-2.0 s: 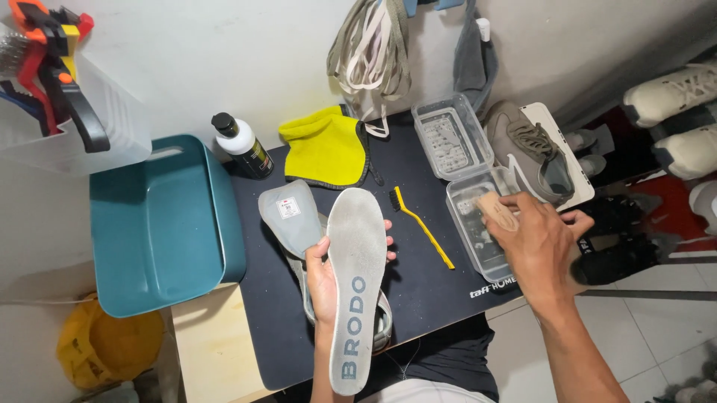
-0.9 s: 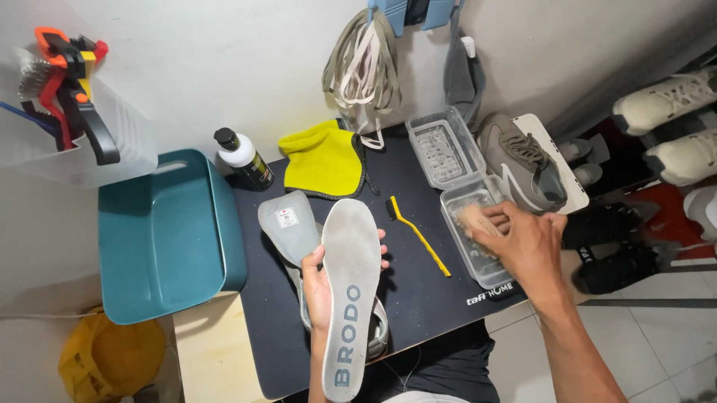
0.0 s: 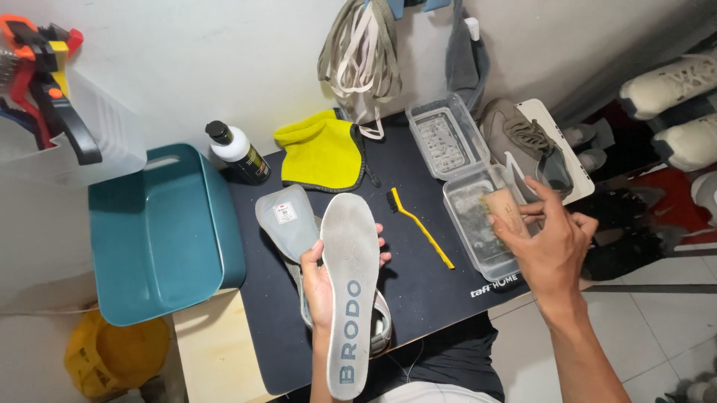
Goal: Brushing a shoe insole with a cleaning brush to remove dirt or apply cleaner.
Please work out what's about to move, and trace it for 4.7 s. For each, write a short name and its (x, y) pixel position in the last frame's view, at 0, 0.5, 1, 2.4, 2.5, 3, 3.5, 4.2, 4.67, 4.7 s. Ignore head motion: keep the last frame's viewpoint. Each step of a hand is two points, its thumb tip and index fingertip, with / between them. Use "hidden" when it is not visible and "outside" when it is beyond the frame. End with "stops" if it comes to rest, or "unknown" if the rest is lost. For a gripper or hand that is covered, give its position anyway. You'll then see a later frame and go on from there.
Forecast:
wooden scrub brush: (504, 213) (503, 216) (473, 229) (347, 241) (355, 207) (353, 215) (345, 235) (349, 248) (348, 253) (351, 242)
left hand: (321, 239)/(361, 215) (315, 235)/(362, 216) (315, 235)/(361, 214) (322, 228)/(352, 213) (325, 226)/(351, 214) (319, 224)/(356, 211) (314, 226)/(356, 208) (320, 228)/(358, 212) (307, 231)/(345, 205) (314, 229)/(354, 207)
right hand: (492, 222)/(527, 181) (492, 225)/(520, 185) (474, 224)/(481, 204) (330, 244)/(339, 214) (341, 204)/(349, 178) (338, 215)/(348, 184) (334, 239)/(338, 205) (335, 249)/(343, 217) (344, 259)/(336, 230) (345, 246)/(339, 219)

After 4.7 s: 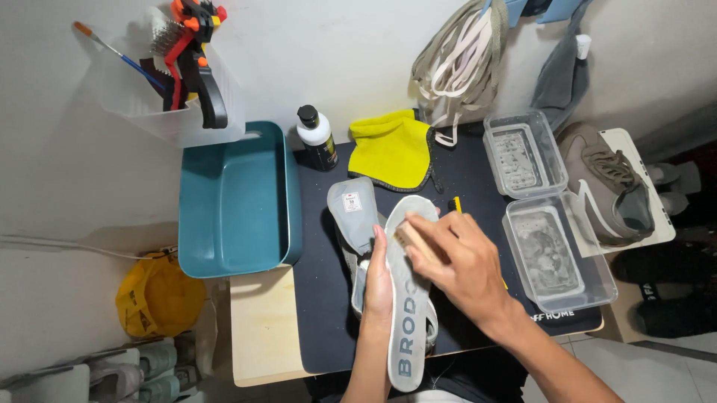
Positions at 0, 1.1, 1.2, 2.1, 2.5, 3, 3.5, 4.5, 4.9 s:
gray BRODO insole: (408, 291) (403, 303) (408, 289) (401, 295) (391, 293) (399, 284) (388, 307) (388, 307) (397, 301)
wooden scrub brush: (418, 244) (401, 267) (415, 218) (395, 279) (383, 278) (416, 203) (389, 290) (389, 286) (396, 277)
left hand: (383, 225)/(423, 211) (368, 225)/(401, 196) (376, 225)/(422, 210) (358, 226)/(392, 198) (356, 223)/(400, 201) (387, 221)/(418, 206) (353, 228)/(383, 195) (351, 228)/(382, 197) (362, 226)/(379, 199)
right hand: (411, 247)/(411, 219) (392, 269)/(391, 244) (406, 220)/(412, 192) (387, 282)/(384, 257) (375, 285)/(375, 255) (402, 200)/(415, 173) (374, 292)/(375, 268) (373, 284)/(382, 261) (380, 278)/(390, 255)

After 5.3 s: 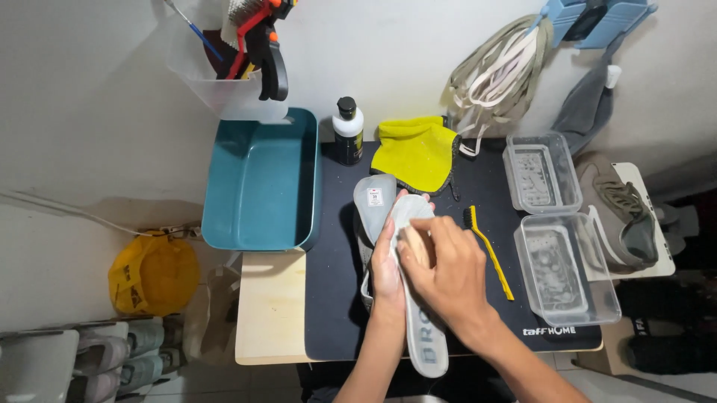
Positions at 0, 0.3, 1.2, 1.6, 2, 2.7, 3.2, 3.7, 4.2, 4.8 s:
gray BRODO insole: (411, 289) (423, 283) (411, 298) (415, 305) (417, 303) (408, 301) (412, 301) (413, 302) (405, 305) (422, 297)
wooden scrub brush: (416, 249) (442, 204) (413, 262) (414, 246) (420, 230) (411, 241) (431, 244) (436, 228) (419, 283) (442, 237)
left hand: (396, 218)/(407, 191) (402, 218)/(409, 202) (389, 209)/(409, 191) (396, 211)/(425, 194) (397, 211)/(432, 201) (402, 209)/(436, 201) (397, 216)/(429, 201) (398, 222)/(423, 209) (388, 223)/(409, 194) (398, 227)/(415, 198)
right hand: (404, 242)/(418, 226) (431, 191)/(445, 177) (396, 261)/(406, 236) (397, 239)/(413, 220) (408, 225)/(425, 205) (399, 235)/(416, 217) (416, 232)/(433, 215) (424, 215)/(436, 200) (404, 281)/(414, 265) (430, 225)/(442, 209)

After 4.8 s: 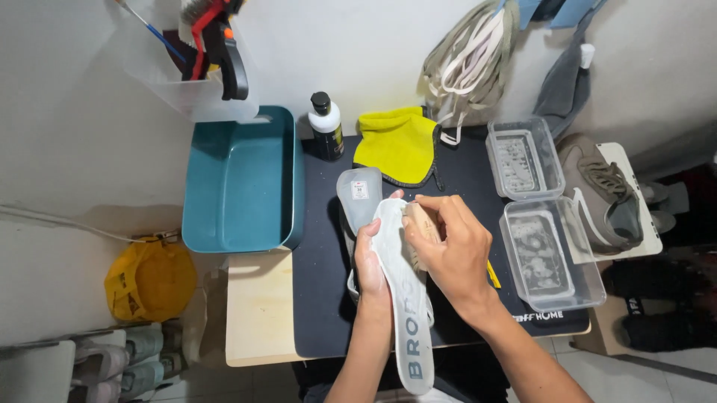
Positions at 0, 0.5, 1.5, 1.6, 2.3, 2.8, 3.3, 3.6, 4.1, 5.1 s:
gray BRODO insole: (407, 291) (421, 283) (392, 266) (389, 261) (402, 268) (400, 273) (389, 272) (406, 263) (393, 266) (409, 265)
wooden scrub brush: (420, 231) (444, 209) (411, 270) (408, 286) (416, 219) (407, 230) (400, 261) (428, 204) (404, 260) (422, 183)
left hand: (380, 223)/(396, 192) (397, 211)/(414, 186) (378, 213)/(401, 182) (376, 213)/(401, 181) (385, 193)/(429, 185) (388, 198)/(419, 194) (386, 194)/(414, 185) (393, 212)/(411, 203) (372, 196)/(412, 182) (384, 192)/(418, 184)
right hand: (408, 219)/(419, 202) (438, 194)/(467, 176) (401, 256)/(424, 238) (396, 274)/(418, 253) (404, 207)/(430, 192) (395, 217)/(418, 200) (387, 250)/(409, 231) (422, 192)/(442, 178) (387, 251)/(407, 229) (413, 185)/(405, 157)

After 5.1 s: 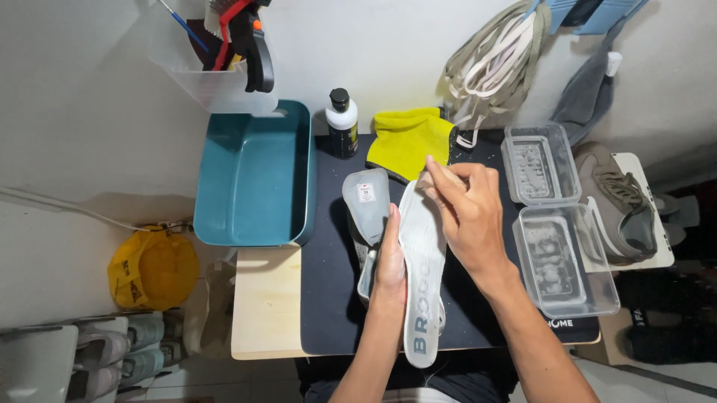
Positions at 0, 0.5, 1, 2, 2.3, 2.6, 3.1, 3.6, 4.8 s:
gray BRODO insole: (423, 269) (416, 272) (408, 282) (411, 278) (424, 275) (424, 271) (419, 273) (400, 275) (421, 262)
wooden scrub brush: (441, 186) (425, 198) (407, 260) (414, 259) (418, 202) (431, 184) (424, 204) (407, 249) (454, 241)
left hand: (402, 194)/(435, 187) (409, 199)/(430, 184) (378, 204)/(434, 198) (385, 197)/(435, 193) (397, 197)/(439, 187) (396, 203)/(432, 195) (396, 199)/(433, 190) (395, 195)/(421, 191) (398, 204)/(436, 188)
right hand: (431, 187)/(425, 159) (414, 201)/(405, 180) (402, 258)/(399, 229) (402, 253)/(408, 231) (408, 196)/(418, 176) (421, 173)/(430, 157) (413, 195)/(423, 175) (393, 243)/(401, 226) (463, 218)/(469, 199)

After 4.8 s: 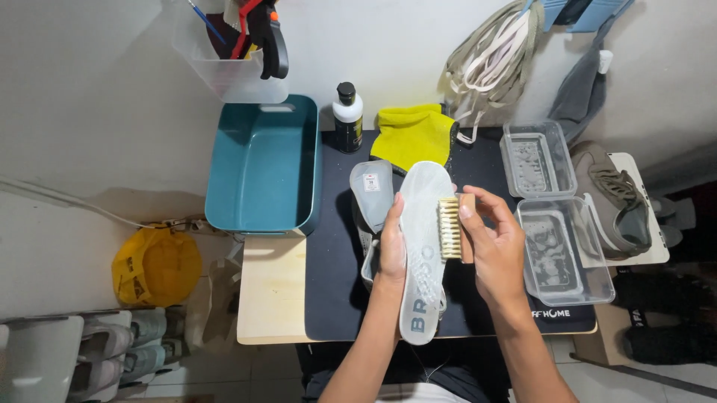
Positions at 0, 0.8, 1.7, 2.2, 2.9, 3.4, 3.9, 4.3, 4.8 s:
gray BRODO insole: (423, 249) (421, 209) (411, 191) (435, 202) (439, 196) (439, 192) (420, 194) (412, 190) (400, 185)
wooden scrub brush: (456, 228) (437, 207) (424, 204) (437, 206) (408, 231) (424, 202) (420, 243) (410, 235) (394, 245)
left hand: (402, 193)/(438, 179) (417, 199)/(420, 181) (407, 194)/(429, 187) (416, 207)/(430, 192) (402, 211)/(419, 213) (405, 207)/(425, 203) (418, 194)/(433, 189) (403, 201)/(421, 190) (390, 192)/(415, 185)
right hand: (465, 205)/(470, 188) (434, 194)/(440, 174) (423, 189)/(432, 173) (434, 195)/(448, 175) (405, 214)/(411, 195) (425, 189)/(435, 170) (418, 231)/(424, 216) (410, 220)/(417, 208) (393, 228)/(402, 214)

